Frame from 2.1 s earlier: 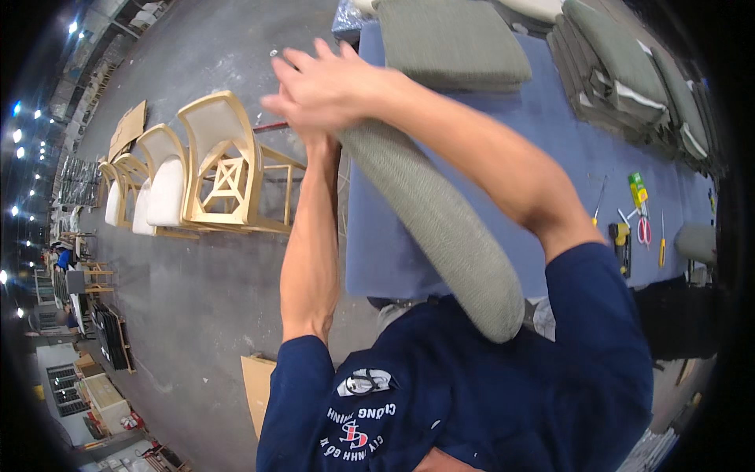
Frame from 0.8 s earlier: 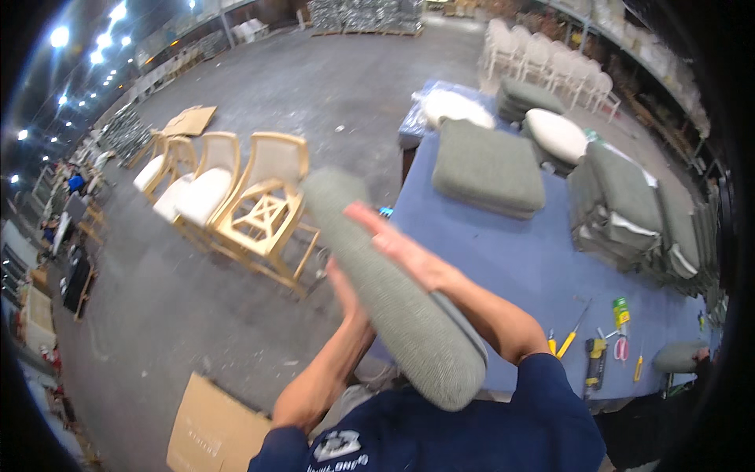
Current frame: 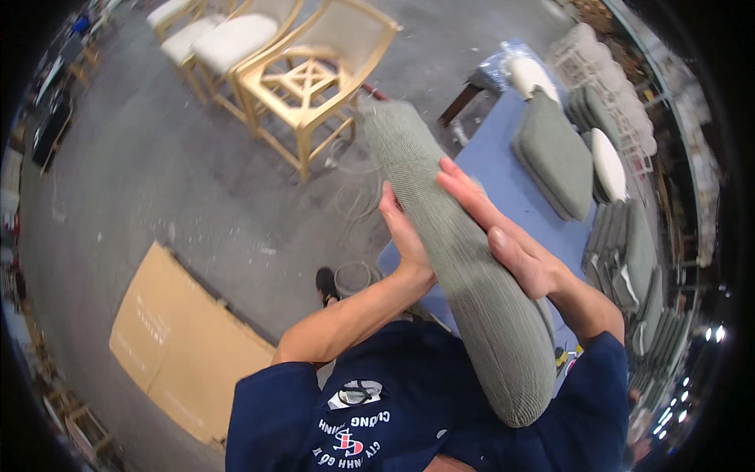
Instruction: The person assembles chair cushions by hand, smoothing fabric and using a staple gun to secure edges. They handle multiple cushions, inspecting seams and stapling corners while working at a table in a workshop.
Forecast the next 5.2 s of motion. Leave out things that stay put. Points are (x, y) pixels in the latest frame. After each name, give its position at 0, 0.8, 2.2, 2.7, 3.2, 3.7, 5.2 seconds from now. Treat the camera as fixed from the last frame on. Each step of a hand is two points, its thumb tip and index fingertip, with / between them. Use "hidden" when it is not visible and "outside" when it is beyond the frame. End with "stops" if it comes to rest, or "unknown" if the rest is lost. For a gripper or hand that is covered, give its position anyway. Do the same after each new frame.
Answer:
green fabric-covered chair cushion: (466, 260) (526, 224) (541, 239) (524, 219) (499, 262) (473, 279) (458, 335)
left hand: (386, 186)/(437, 167) (478, 114)/(496, 131) (493, 133)/(494, 135) (481, 130)/(493, 133) (470, 204)/(458, 178) (408, 258)/(387, 237) (368, 261)/(365, 236)
right hand: (492, 234)/(444, 177) (555, 191)/(525, 163) (525, 130)/(507, 93) (566, 166)/(552, 113) (471, 172)/(443, 180) (417, 218)/(428, 236) (537, 336)/(526, 328)

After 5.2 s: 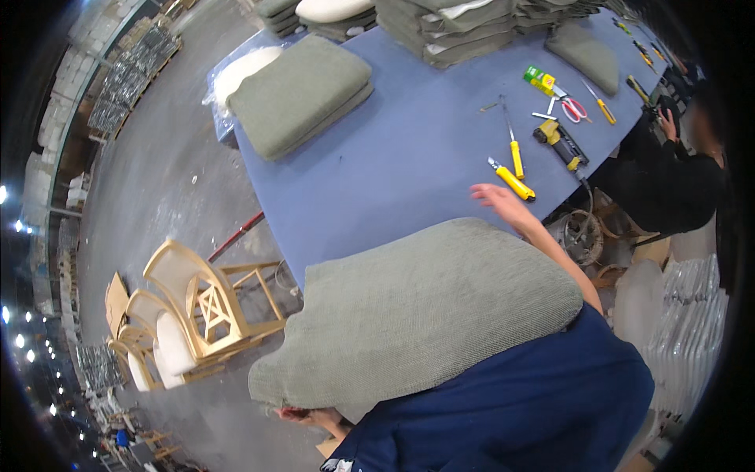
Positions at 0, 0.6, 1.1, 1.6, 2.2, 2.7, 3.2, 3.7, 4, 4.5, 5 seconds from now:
green fabric-covered chair cushion: (419, 313) (402, 321) (386, 298) (346, 299) (392, 296) (390, 316) (347, 362) (334, 336) (333, 335) (322, 247) (343, 280)
left hand: (279, 410)/(272, 396) (324, 372)/(299, 381) (336, 339)/(337, 332) (329, 342)/(339, 332) (345, 339)/(357, 332) (332, 352)/(338, 349) (251, 406)/(264, 376) (267, 388)/(265, 369) (266, 390)/(259, 376) (224, 333)/(237, 296) (264, 333)/(284, 293)
right hand: (479, 191)/(469, 196) (489, 162)/(481, 189) (356, 297)/(363, 268) (318, 342)/(332, 329) (331, 344)/(332, 339) (326, 346)/(325, 342) (308, 348)/(308, 340) (368, 165)/(363, 163) (420, 201)/(382, 230) (486, 104)/(445, 94) (466, 215)/(488, 145)

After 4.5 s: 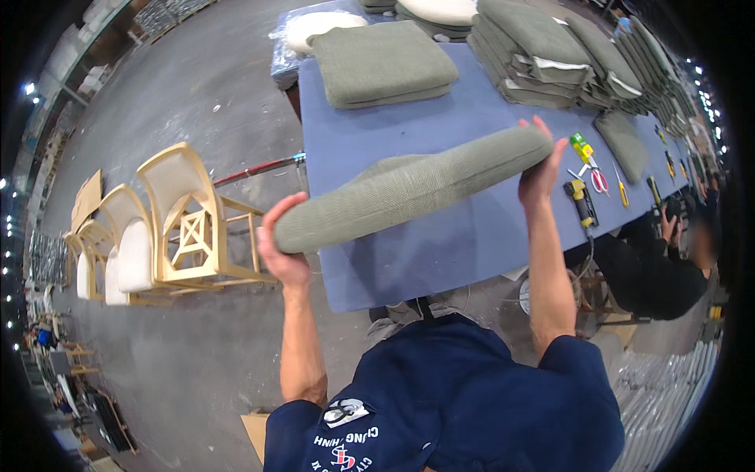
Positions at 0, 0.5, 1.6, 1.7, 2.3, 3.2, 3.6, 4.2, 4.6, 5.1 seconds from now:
green fabric-covered chair cushion: (413, 189) (435, 221) (462, 170) (449, 169) (449, 189) (433, 199) (444, 185) (422, 198) (416, 201) (414, 231)
left hand: (261, 238)/(290, 205) (305, 256)/(339, 224) (438, 168)/(440, 146) (435, 189)/(451, 168) (451, 216)/(416, 188) (452, 239)/(424, 205) (453, 231)/(409, 194) (420, 243)/(397, 222) (386, 269)/(381, 251) (271, 189)/(280, 204)
right hand: (566, 142)/(535, 122) (556, 201)/(573, 165) (483, 92)/(443, 84) (452, 92)/(413, 92) (473, 130)/(428, 108) (476, 191)/(460, 183) (464, 119)/(439, 112) (379, 155)/(366, 146) (402, 224)/(373, 191) (504, 229)/(506, 229)

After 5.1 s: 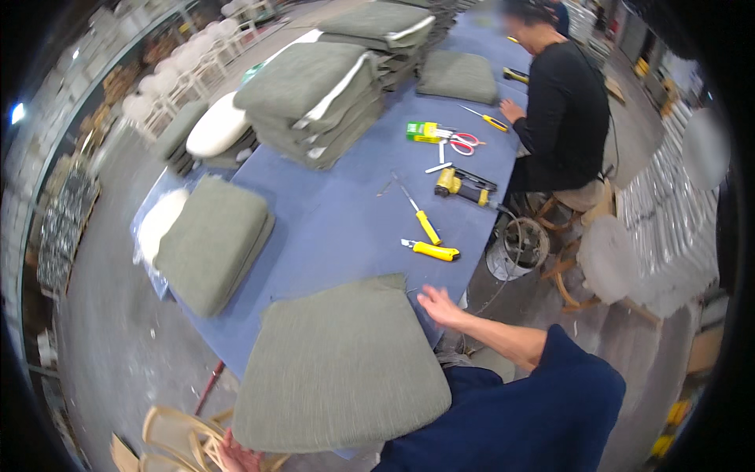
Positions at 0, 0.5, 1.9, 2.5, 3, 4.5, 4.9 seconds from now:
green fabric-covered chair cushion: (340, 368) (353, 344) (358, 334) (361, 324) (365, 337) (345, 334) (339, 334)
yellow and black pneumatic staple gun: (464, 186) (464, 186) (464, 186) (464, 186) (465, 185) (390, 302) (382, 340)
left hand: (217, 436)/(234, 429) (338, 432)/(324, 424) (302, 267)/(294, 279) (295, 268)/(291, 282) (292, 276)/(287, 291) (302, 265)/(303, 281) (292, 284)/(290, 295)
right hand: (413, 299)/(417, 289) (375, 286)/(378, 268) (341, 300)/(356, 271) (324, 325)/(328, 292) (465, 203)/(466, 178) (386, 311)/(385, 306) (381, 351)/(375, 330)

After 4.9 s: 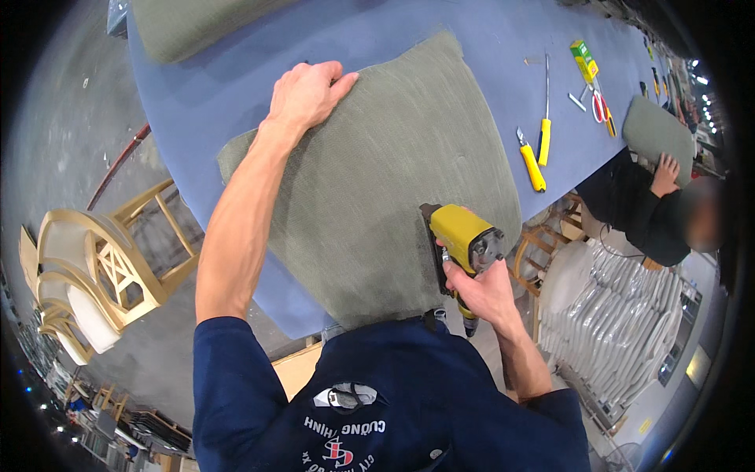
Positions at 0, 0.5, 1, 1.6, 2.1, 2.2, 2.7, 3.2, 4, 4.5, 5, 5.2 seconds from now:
green fabric-covered chair cushion: (383, 189) (375, 187) (373, 195) (369, 192) (374, 190) (382, 193) (380, 181) (367, 176) (406, 181) (508, 232) (550, 339) (535, 377)
yellow and black pneumatic staple gun: (460, 248) (437, 230) (432, 261) (359, 262) (355, 269) (390, 287) (577, 184) (581, 139) (581, 145) stops
left hand: (355, 74)/(333, 87) (357, 73)/(339, 85) (315, 93)/(300, 101) (308, 97)/(293, 107) (306, 96)/(291, 104) (299, 97)/(286, 100) (280, 241)/(251, 228) (269, 233)/(256, 236) (253, 209)/(255, 197) (435, 139)/(429, 129) outside (397, 450)/(330, 414)
right hand: (451, 260)/(454, 224) (425, 252)/(436, 206) (415, 287)/(433, 227) (357, 292)/(359, 229) (366, 297)/(365, 233) (391, 314)/(395, 249) (567, 196)/(584, 172) (561, 134)/(575, 115) (536, 162)/(532, 116) (679, 362)/(683, 326) (715, 259)/(703, 199) (716, 205)/(688, 132)

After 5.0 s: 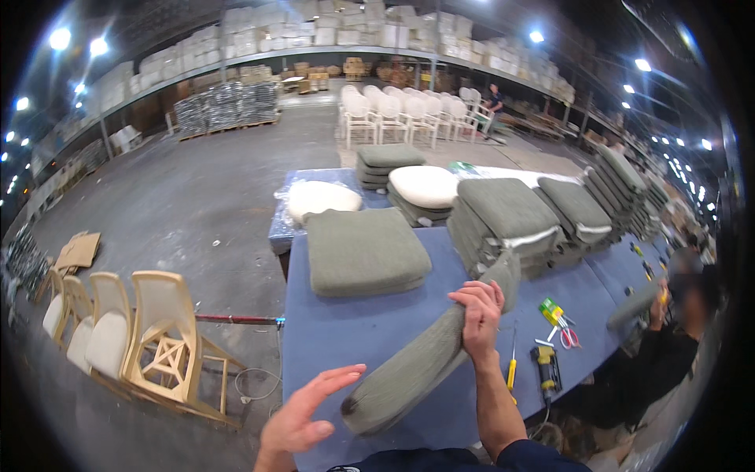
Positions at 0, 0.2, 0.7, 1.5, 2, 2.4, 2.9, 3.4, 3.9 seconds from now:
green fabric-covered chair cushion: (431, 354) (421, 353) (448, 343) (430, 346) (433, 352) (431, 366) (431, 360) (445, 344) (451, 317)
left hand: (334, 430)/(356, 372) (369, 420)/(351, 381) (393, 401)/(365, 364) (389, 321)/(375, 282) (417, 312)/(413, 253) (397, 295)/(408, 250) (406, 300)/(416, 266) (443, 331)/(440, 287) (450, 340)/(445, 283)
right hand: (470, 302)/(453, 297) (470, 295)/(453, 291) (496, 299)/(489, 294) (462, 373)/(485, 336) (428, 334)/(452, 290) (428, 307)/(463, 242) (439, 292)/(434, 263) (470, 317)/(458, 308) (496, 314)/(472, 324)

